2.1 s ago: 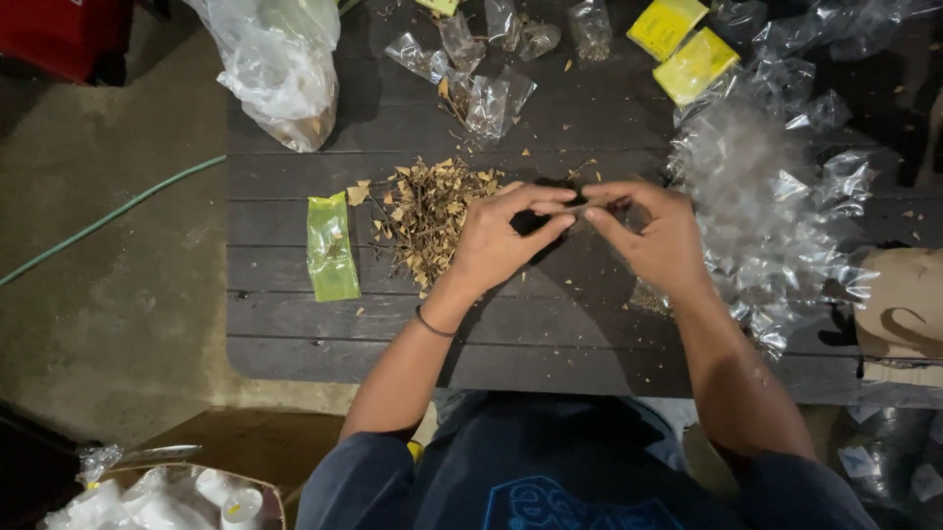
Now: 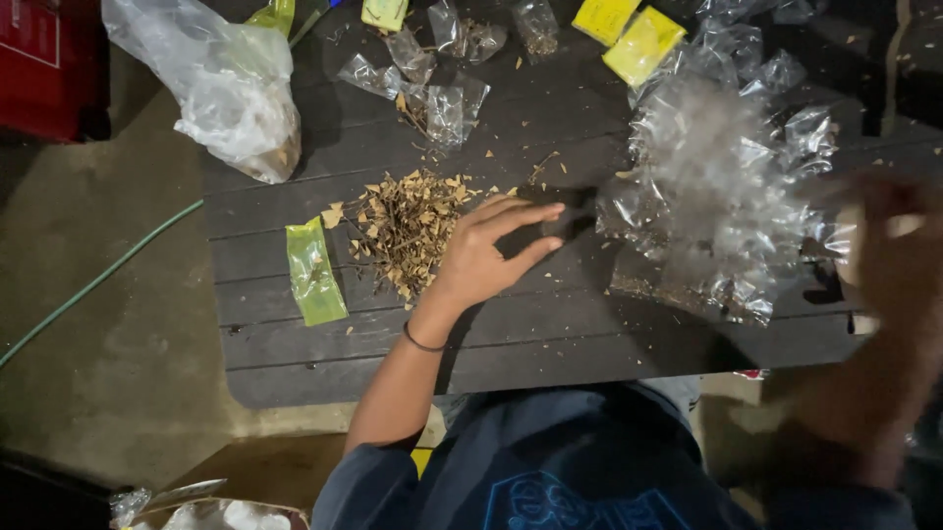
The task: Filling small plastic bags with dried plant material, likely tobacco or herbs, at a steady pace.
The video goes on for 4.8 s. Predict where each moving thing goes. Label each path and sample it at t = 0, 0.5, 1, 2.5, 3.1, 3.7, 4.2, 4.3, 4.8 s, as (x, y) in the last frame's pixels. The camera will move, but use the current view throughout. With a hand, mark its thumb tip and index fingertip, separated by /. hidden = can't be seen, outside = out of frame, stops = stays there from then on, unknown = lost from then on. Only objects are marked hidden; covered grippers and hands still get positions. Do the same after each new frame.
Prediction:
small clear herb bag: (825, 191) (827, 129) hidden (579, 232) (604, 231) hidden hidden hidden hidden
left hand: (557, 244)/(559, 212) (548, 234)/(551, 206) (514, 208)/(518, 188) (568, 228)/(554, 225) (585, 235)/(575, 232) (579, 112)/(598, 82) (591, 97)/(622, 69) (591, 98)/(623, 68) (556, 161)/(564, 153)
right hand: (864, 190)/(849, 185) (845, 132)/(838, 123) (868, 146)/(862, 133) (580, 225)/(580, 218) (596, 219)/(589, 212) (665, 200)/(656, 198) (679, 193)/(669, 193) (679, 193)/(668, 193) (686, 185)/(681, 186)

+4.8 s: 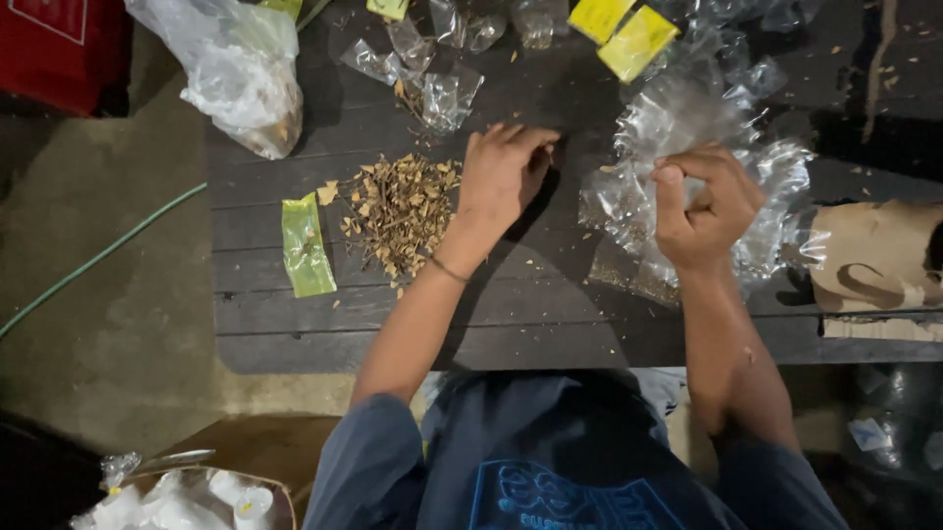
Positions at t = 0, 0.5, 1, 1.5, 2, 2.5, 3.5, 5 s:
small clear herb bag: hidden (532, 32) (534, 27) (533, 123) (535, 163) (544, 175) (539, 181) (732, 162)
left hand: (547, 147)/(556, 139) (510, 162)/(515, 152) (497, 163)/(503, 148) (513, 167)/(504, 130) (529, 172)/(528, 163) (522, 167)/(527, 157) (529, 179)/(530, 173) (511, 165)/(516, 154)
right hand: (660, 166)/(657, 170) (598, 65)/(594, 47) (539, 50)/(557, 32) (547, 117)/(547, 112) (549, 170)/(556, 167) (554, 160)/(554, 148) (547, 176)/(544, 173) (731, 180)/(734, 176)

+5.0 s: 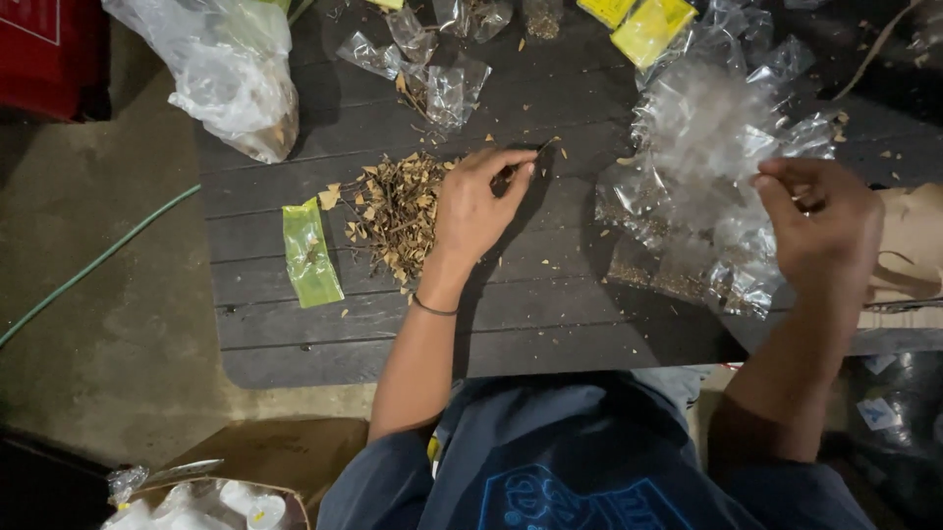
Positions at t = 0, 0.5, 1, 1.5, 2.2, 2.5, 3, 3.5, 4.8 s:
small clear herb bag: (542, 16) (542, 16) (542, 16) (544, 18) (541, 156) (538, 166) (538, 171) (548, 190) (536, 190)
left hand: (529, 168)/(533, 155) (543, 180)/(548, 163) (543, 178)/(545, 170) (552, 70)/(550, 33) (536, 201)/(537, 169) (522, 208)/(524, 200) (529, 192)/(513, 152) (537, 190)/(534, 174) (527, 195)/(524, 168)
right hand: (764, 176)/(767, 171) (716, 204)/(714, 206) (683, 195)/(682, 183) (718, 231)/(715, 230) (701, 248)/(699, 244) (583, 175)/(580, 148) (558, 180)/(549, 141) (556, 189)/(560, 171) (550, 189)/(553, 167)

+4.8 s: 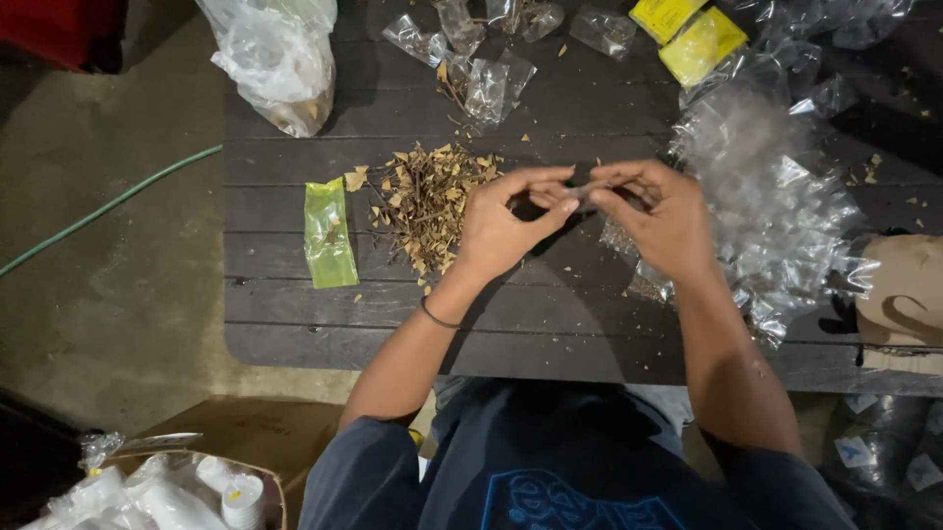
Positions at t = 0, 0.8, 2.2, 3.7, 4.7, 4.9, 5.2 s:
small clear herb bag: (584, 194) (596, 206) (878, 276) hidden hidden hidden hidden
small clear herb bag: (488, 91) (488, 91) (488, 91) (489, 116) (556, 277) (563, 284) (562, 265)
left hand: (572, 199)/(573, 171) (574, 199)/(577, 193) (561, 193)/(572, 186) (488, 139)/(476, 138) (542, 286)/(548, 276) (536, 281)/(554, 276) (545, 280)/(551, 261)
right hand: (593, 195)/(598, 174) (597, 194)/(591, 194) (916, 267)/(898, 265) (817, 347)/(815, 340) (576, 267)/(574, 261) (587, 264)/(574, 264) (571, 270)/(575, 256)

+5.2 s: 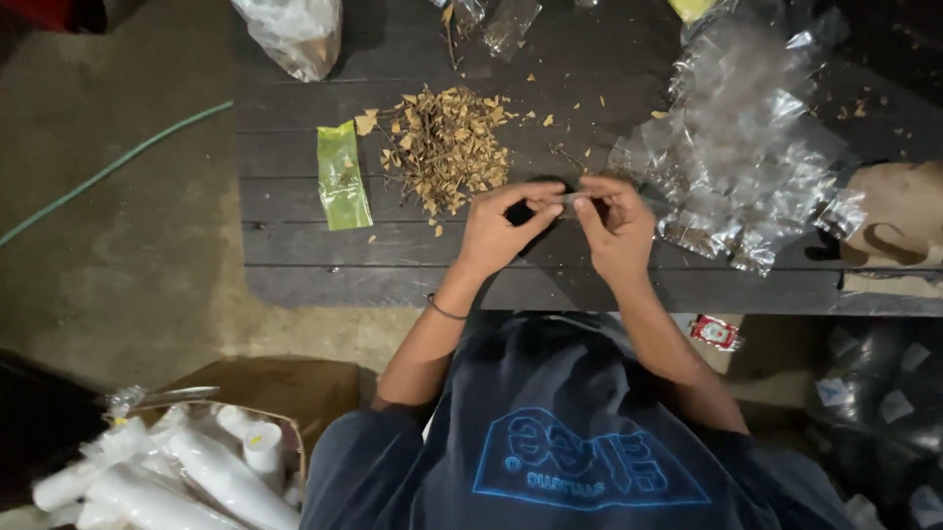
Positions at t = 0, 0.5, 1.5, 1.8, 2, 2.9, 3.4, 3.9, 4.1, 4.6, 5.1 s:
small clear herb bag: (572, 199) (569, 206) (641, 224) (861, 207) (864, 216) hidden hidden hidden hidden hidden hidden
small clear herb bag: outside outside outside outside outside outside (570, 88) (574, 101) (586, 92) (577, 115) (570, 130)
left hand: (559, 205)/(565, 185) (558, 205)/(564, 194) (612, 210)/(613, 206) (555, 81)/(554, 76) (575, 9)/outside outside/(598, 3) (569, 85)/(566, 77) (562, 108)/(553, 54) (570, 102)/(567, 86) (564, 112)/(563, 102) (581, 109)/(584, 103)
right hand: (582, 200)/(586, 186) (573, 197)/(571, 196) (668, 213)/(665, 210) (862, 216)/(871, 209) (883, 220)/(885, 214) (873, 181)/(882, 173) (586, 112)/(588, 81) (590, 119)/(597, 99) (586, 115)/(601, 96) (589, 107)/(599, 105) (575, 127)/(588, 119)

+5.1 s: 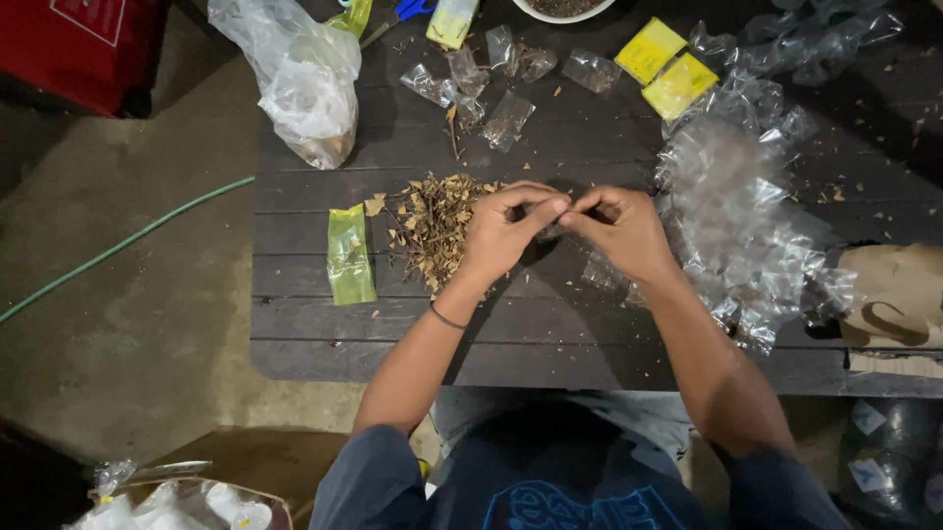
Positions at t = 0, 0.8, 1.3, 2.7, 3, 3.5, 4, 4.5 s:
small clear herb bag: (557, 222) (571, 203) (571, 205) (843, 299) (842, 290) hidden hidden hidden
small clear herb bag: (591, 71) (591, 71) (591, 71) (591, 71) (591, 71) (591, 71) (556, 93) (555, 88)
left hand: (565, 205)/(568, 200) (562, 203)/(566, 187) (564, 205)/(565, 195) (583, 226)/(590, 215) (580, 223)/(587, 213) (579, 229)/(569, 224) (566, 226)/(568, 219) (561, 221)/(566, 214)
right hand: (563, 218)/(575, 211) (583, 199)/(586, 184) (575, 201)/(575, 196) (883, 298)/(878, 292) (873, 295)/(864, 288) (799, 213)/(796, 202) (578, 101)/(584, 69) (561, 107)/(568, 104)

